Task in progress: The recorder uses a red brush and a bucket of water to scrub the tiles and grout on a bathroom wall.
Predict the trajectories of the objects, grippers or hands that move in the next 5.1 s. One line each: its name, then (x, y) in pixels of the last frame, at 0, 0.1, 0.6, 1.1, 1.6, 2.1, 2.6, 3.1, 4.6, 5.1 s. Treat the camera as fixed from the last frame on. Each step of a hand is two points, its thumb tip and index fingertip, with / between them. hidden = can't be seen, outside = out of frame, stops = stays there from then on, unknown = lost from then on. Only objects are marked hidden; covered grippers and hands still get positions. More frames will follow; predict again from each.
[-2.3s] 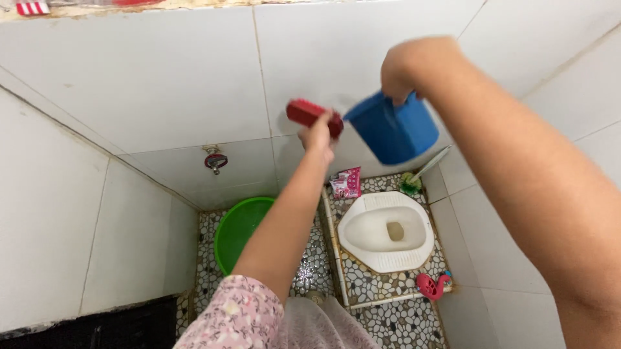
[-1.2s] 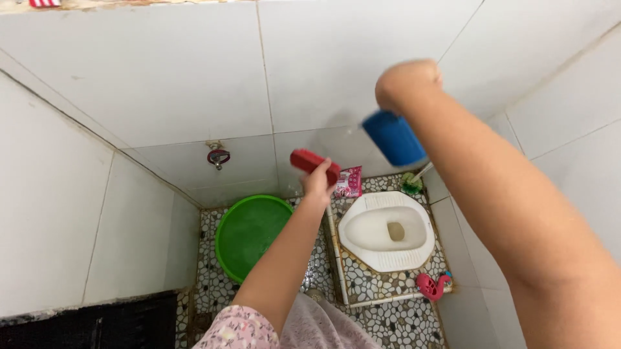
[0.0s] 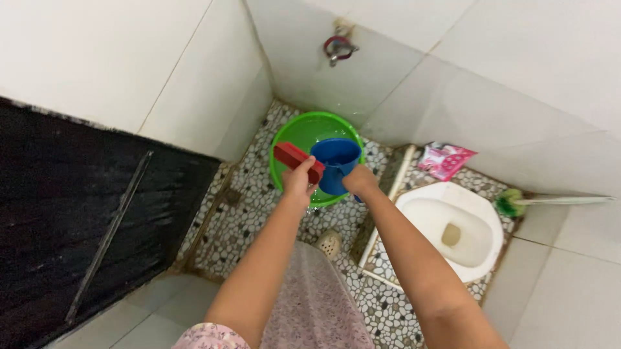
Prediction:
red scrub brush: (297, 161) (295, 163) (293, 170) (273, 117) (162, 66) outside outside outside outside outside
blue plastic water dipper: (336, 163) (329, 165) (320, 165) (294, 155) stops
left hand: (312, 157)/(308, 160) (308, 160)/(304, 162) (305, 167)/(300, 170) (292, 125)/(269, 126) (175, 91)/(130, 66) outside outside outside outside outside
right hand: (348, 179)/(350, 182) (340, 180)/(342, 183) (327, 184)/(339, 168) (315, 135)/(320, 117) (196, 78)/(198, 65) outside outside outside outside outside

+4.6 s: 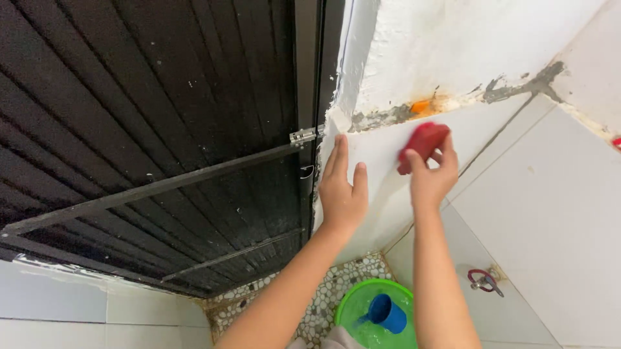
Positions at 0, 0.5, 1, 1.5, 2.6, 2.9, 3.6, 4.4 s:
red scrub brush: (423, 144) (433, 148) (452, 148) (427, 157) (386, 172) (463, 159) (420, 159) (489, 146)
left hand: (360, 164)/(342, 136) (348, 152)/(349, 141) (349, 153)/(351, 144) (349, 159)/(353, 145) (383, 192)/(379, 159) (399, 203)/(382, 160) (424, 206)/(403, 165) (418, 200)/(410, 166)
right hand: (405, 154)/(442, 134) (411, 157)/(451, 138) (431, 153)/(467, 135) (411, 160)/(447, 145) (382, 179)/(420, 165) (444, 163)/(478, 149) (418, 168)/(454, 146) (476, 147)/(504, 135)

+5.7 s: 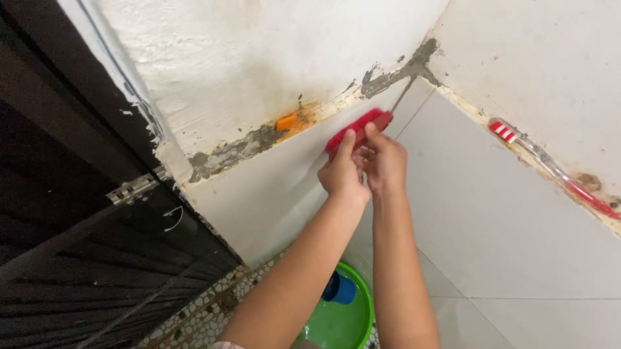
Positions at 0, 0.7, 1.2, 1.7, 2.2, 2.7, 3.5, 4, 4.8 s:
red scrub brush: (359, 131) (372, 124) (366, 118) (311, 187) (319, 162) (304, 135) (271, 177) (245, 164) (235, 194)
left hand: (348, 137)/(345, 140) (365, 135)/(362, 137) (357, 131)/(356, 134) (304, 189)/(304, 194) (308, 170)/(306, 176) (278, 153)/(282, 156) (251, 186)/(254, 186) (220, 181)/(226, 182) (213, 213)/(221, 208)
right hand: (368, 128)/(364, 137) (382, 122)/(378, 134) (377, 116)/(372, 126) (321, 182)/(317, 186) (329, 157)/(324, 163) (310, 131)/(311, 137) (276, 173)/(277, 178) (248, 164)/(255, 171) (238, 197)/(243, 197)

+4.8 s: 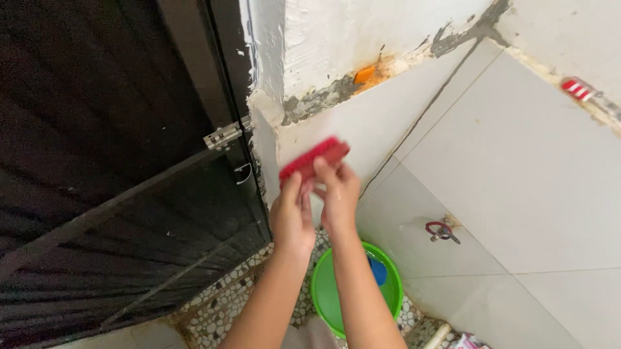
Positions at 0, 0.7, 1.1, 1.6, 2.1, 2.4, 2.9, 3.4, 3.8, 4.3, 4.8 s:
red scrub brush: (314, 161) (329, 161) (314, 192) (325, 186) (354, 159) (334, 187) (349, 173) (351, 170) (356, 168) (363, 161) (400, 102)
left hand: (294, 178)/(296, 175) (310, 178)/(310, 178) (308, 197)/(305, 196) (319, 190)/(316, 192) (345, 167)/(341, 167) (329, 187)/(325, 194) (341, 178)/(337, 182) (344, 177)/(338, 179) (350, 172)/(345, 175) (356, 167)/(351, 169) (386, 118)/(381, 118)
right hand: (321, 163)/(321, 164) (334, 161)/(330, 162) (322, 188)/(316, 194) (334, 181)/(329, 187) (363, 155)/(357, 164) (343, 181)/(337, 187) (359, 168)/(351, 176) (360, 166)/(352, 173) (366, 162)/(359, 169) (373, 157)/(367, 165) (409, 101)/(401, 114)

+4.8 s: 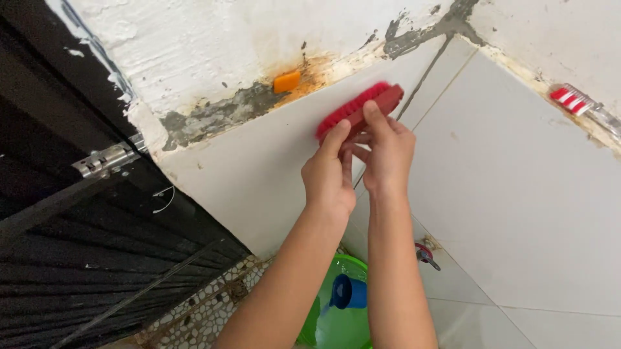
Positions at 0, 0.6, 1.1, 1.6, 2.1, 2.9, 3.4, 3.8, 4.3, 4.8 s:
red scrub brush: (360, 112) (348, 172) (354, 163) (296, 211) (271, 224) (264, 226) (264, 219) (260, 218) (267, 222) (267, 234)
left hand: (342, 132)/(339, 131) (345, 175)/(340, 182) (348, 171)/(344, 171) (289, 218)/(287, 221) (260, 234)/(260, 232) (253, 235)/(253, 232) (252, 226)/(248, 226) (249, 227)/(251, 225) (258, 228)/(257, 225) (255, 241)/(254, 238)
right hand: (369, 112)/(361, 127) (361, 166)/(355, 173) (365, 159)/(357, 169) (305, 207)/(299, 214) (281, 220)/(276, 224) (272, 224)/(267, 226) (271, 216)/(265, 219) (266, 217)/(261, 221) (272, 222)/(268, 223) (271, 235)/(268, 235)

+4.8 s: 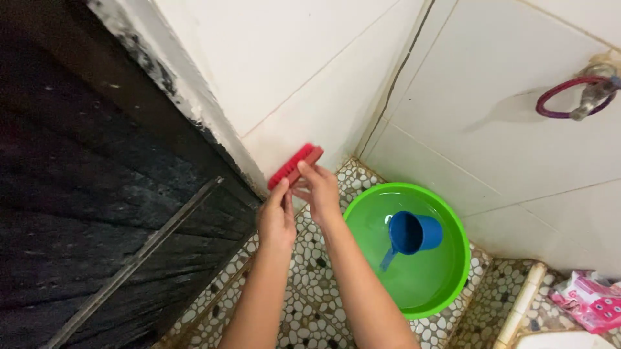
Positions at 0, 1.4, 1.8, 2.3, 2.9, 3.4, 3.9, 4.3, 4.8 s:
red scrub brush: (295, 167) (301, 145) (299, 175) (316, 127) (317, 158) (334, 121) (327, 153) (348, 98) (337, 141)
left hand: (281, 182)/(279, 181) (283, 167)/(281, 166) (286, 189)/(284, 187) (292, 157)/(291, 154) (303, 168)/(300, 168) (320, 147)/(316, 142) (317, 163)/(313, 164) (328, 131)/(324, 128) (328, 151)/(324, 153)
right hand: (302, 163)/(296, 168) (308, 143)/(303, 146) (306, 170)/(302, 173) (320, 126)/(316, 126) (323, 150)/(318, 159) (346, 118)/(336, 118) (334, 145)/(331, 154) (359, 95)/(350, 93) (344, 133)/(341, 144)

